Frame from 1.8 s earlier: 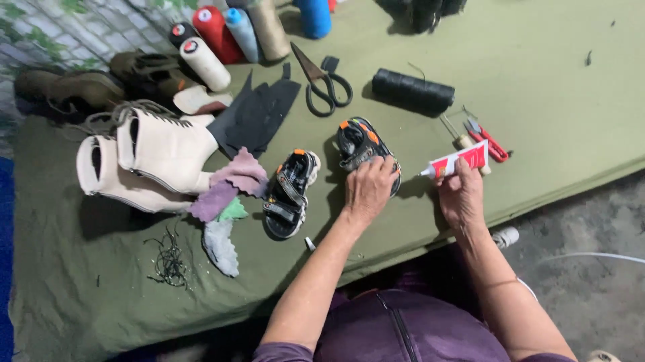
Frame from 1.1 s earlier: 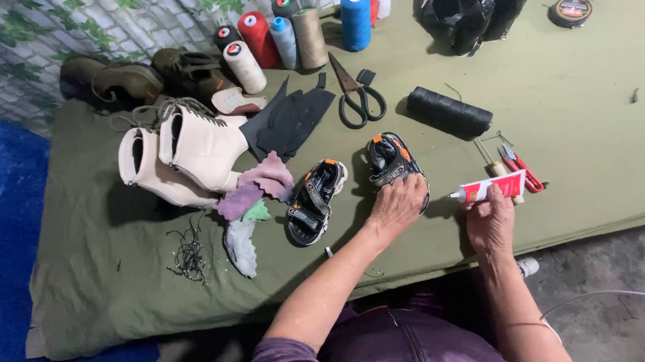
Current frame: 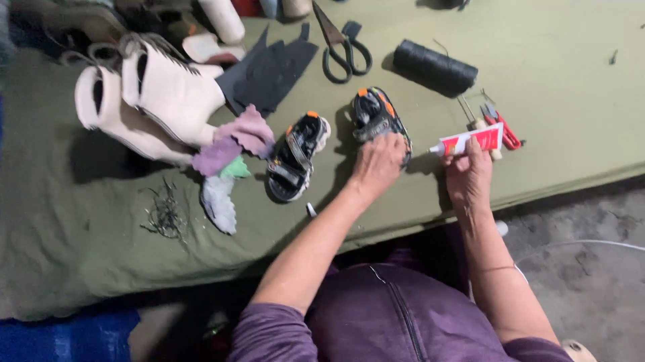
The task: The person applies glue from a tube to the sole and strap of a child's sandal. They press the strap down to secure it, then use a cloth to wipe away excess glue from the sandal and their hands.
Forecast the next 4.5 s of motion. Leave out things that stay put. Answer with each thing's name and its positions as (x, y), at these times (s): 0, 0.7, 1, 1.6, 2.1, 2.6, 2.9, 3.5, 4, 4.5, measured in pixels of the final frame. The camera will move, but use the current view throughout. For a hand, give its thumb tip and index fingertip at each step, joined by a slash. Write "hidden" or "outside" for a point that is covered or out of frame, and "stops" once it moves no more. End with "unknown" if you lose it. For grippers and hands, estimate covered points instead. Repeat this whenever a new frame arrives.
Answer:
red and white glue tube: (471, 142) (469, 142) (468, 142) (475, 141) (442, 145) (453, 133) (447, 131) (433, 135) (431, 139) (457, 137)
black and orange child's sandal: (381, 125) (384, 141) (382, 138) (387, 135) (381, 135) (373, 134) (374, 136) (373, 136) (372, 136) (378, 137)
left hand: (397, 154)/(397, 140) (385, 141)/(374, 134) (391, 144)/(382, 130) (392, 138)/(393, 132) (418, 126)/(411, 129) (373, 152)/(371, 130) (377, 150)/(375, 130) (378, 150)/(376, 134) (379, 150)/(378, 134) (379, 134)/(374, 142)
right hand: (470, 133)/(471, 135) (470, 139)/(470, 137) (465, 139)/(466, 139) (480, 138)/(470, 139) (456, 140)/(435, 141) (445, 130)/(450, 129) (436, 128)/(442, 129) (412, 136)/(424, 131) (411, 138)/(426, 128) (454, 131)/(450, 135)

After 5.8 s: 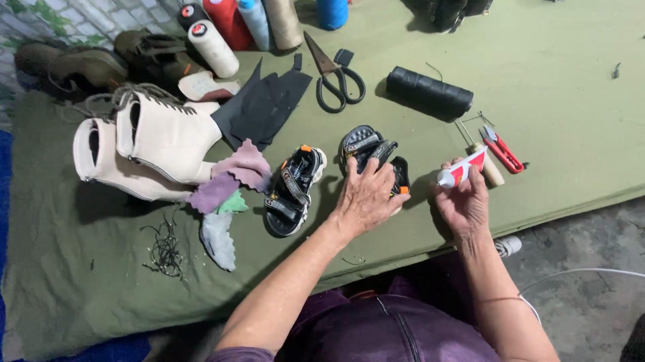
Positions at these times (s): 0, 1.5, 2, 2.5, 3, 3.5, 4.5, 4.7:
red and white glue tube: (462, 168) (457, 169) (459, 174) (459, 174) (458, 173) (456, 175) (457, 188) (456, 190)
black and orange child's sandal: (374, 167) (373, 167) (375, 176) (370, 172) (371, 173) (376, 183) (374, 193) (375, 192)
left hand: (410, 199)/(386, 183) (404, 198)/(391, 177) (365, 175)/(366, 167) (383, 182)/(363, 139) (388, 174)/(372, 153) (373, 178)/(372, 143) (379, 196)/(358, 165) (380, 198)/(363, 174)

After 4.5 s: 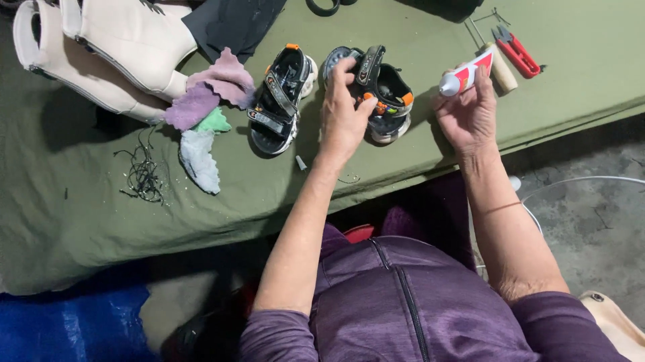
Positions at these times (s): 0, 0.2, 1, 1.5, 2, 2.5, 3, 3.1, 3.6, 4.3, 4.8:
red and white glue tube: (467, 73) (466, 74) (464, 70) (441, 42) (436, 48) (435, 43) (434, 50) stops
black and orange child's sandal: (371, 95) (371, 96) (367, 94) (365, 92) (362, 94) (359, 99) (362, 97) (361, 98) (354, 98) (361, 104) (350, 99)
left hand: (376, 100)/(352, 59) (377, 102)/(358, 74) (367, 103)/(351, 73) (353, 96)/(344, 77) (348, 89)/(351, 79) (350, 88)/(353, 80) (348, 100)/(350, 73) (350, 96)/(351, 72) (355, 98)/(354, 83) (344, 106)/(359, 80) (350, 73)/(340, 93)
right hand: (482, 69)/(462, 67) (482, 68)/(461, 67) (481, 65)/(460, 66) (453, 36)/(433, 45) (447, 43)/(431, 53) (455, 46)/(427, 51) (371, 68)/(367, 51) (366, 103)/(348, 64) (359, 90)/(361, 92) (395, 44)/(397, 58) (416, 31)/(411, 48)

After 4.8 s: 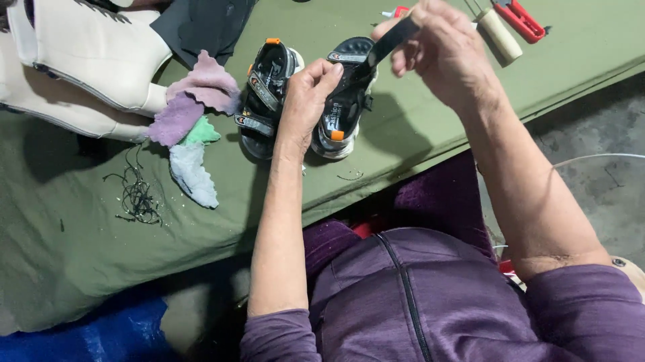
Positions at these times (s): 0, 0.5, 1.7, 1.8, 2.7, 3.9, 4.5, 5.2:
left hand: (341, 67)/(333, 89) (365, 112)/(356, 93) (363, 103)/(361, 98) (364, 102)/(362, 97) (364, 102)/(359, 96) (366, 114)/(355, 92) (326, 101)/(315, 77) (338, 85)/(341, 69)
right hand: (412, 11)/(408, 31) (400, 59)/(397, 44) (374, 74)/(378, 76) (376, 73)/(380, 77) (369, 101)/(370, 113) (425, 92)/(424, 103) (370, 98)/(367, 73) (357, 97)/(349, 74)

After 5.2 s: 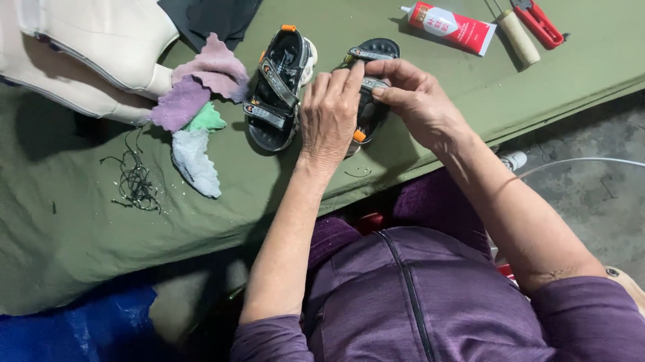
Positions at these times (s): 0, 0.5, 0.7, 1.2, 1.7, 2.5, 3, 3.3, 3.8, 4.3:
black and orange child's sandal: (365, 94) (357, 80) (343, 73) (341, 125) (322, 95) outside outside stops
black and orange child's sandal: (278, 89) (278, 89) (278, 89) (278, 89) (278, 89) (278, 85) (284, 70) (329, 88) (324, 57) (210, 83)
left hand: (355, 78)/(359, 62) (340, 84)/(341, 61) (342, 85)/(337, 60) (277, 107)/(328, 84) (252, 61)/(283, 56) (274, 97)/(258, 64) (247, 56)/(267, 43) (312, 57)/(326, 62) (367, 78)/(285, 44) (192, 92)/(183, 83)
right hand: (374, 92)/(367, 68) (364, 82)/(380, 25) (370, 124)/(378, 67) (376, 151)/(366, 129) (370, 120)/(359, 97) (351, 22)/(358, 18) (345, 36)/outside (347, 82)/(330, 34) (368, 83)/(363, 69) (311, 148)/(311, 127)

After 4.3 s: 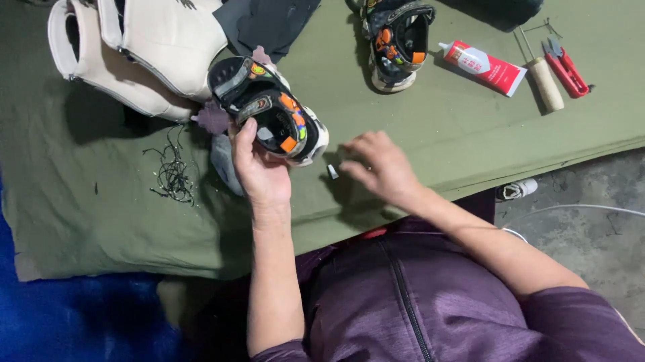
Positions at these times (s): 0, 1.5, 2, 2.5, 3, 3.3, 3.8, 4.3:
black and orange child's sandal: (268, 111) (209, 158) (172, 199) (233, 158) (275, 129) (250, 124) (285, 50) (298, 57)
light grey cloth: (226, 166) hidden (231, 167) (401, 102) (406, 125) (335, 97) (382, 110) (397, 143)
left hand: (250, 115)/(242, 105) (201, 159)/(191, 156) (165, 202)/(156, 198) (232, 169)/(220, 154) (267, 136)/(254, 111) (238, 136)/(222, 105) (270, 57)/(267, 31) (323, 134)/(314, 100)
right hand: (342, 167)/(344, 147) (334, 129)/(328, 114) (233, 151)/(229, 151) (415, 104)/(401, 74) (411, 141)/(409, 125) (348, 112)/(336, 97) (396, 98)/(397, 104) (410, 154)/(409, 132)

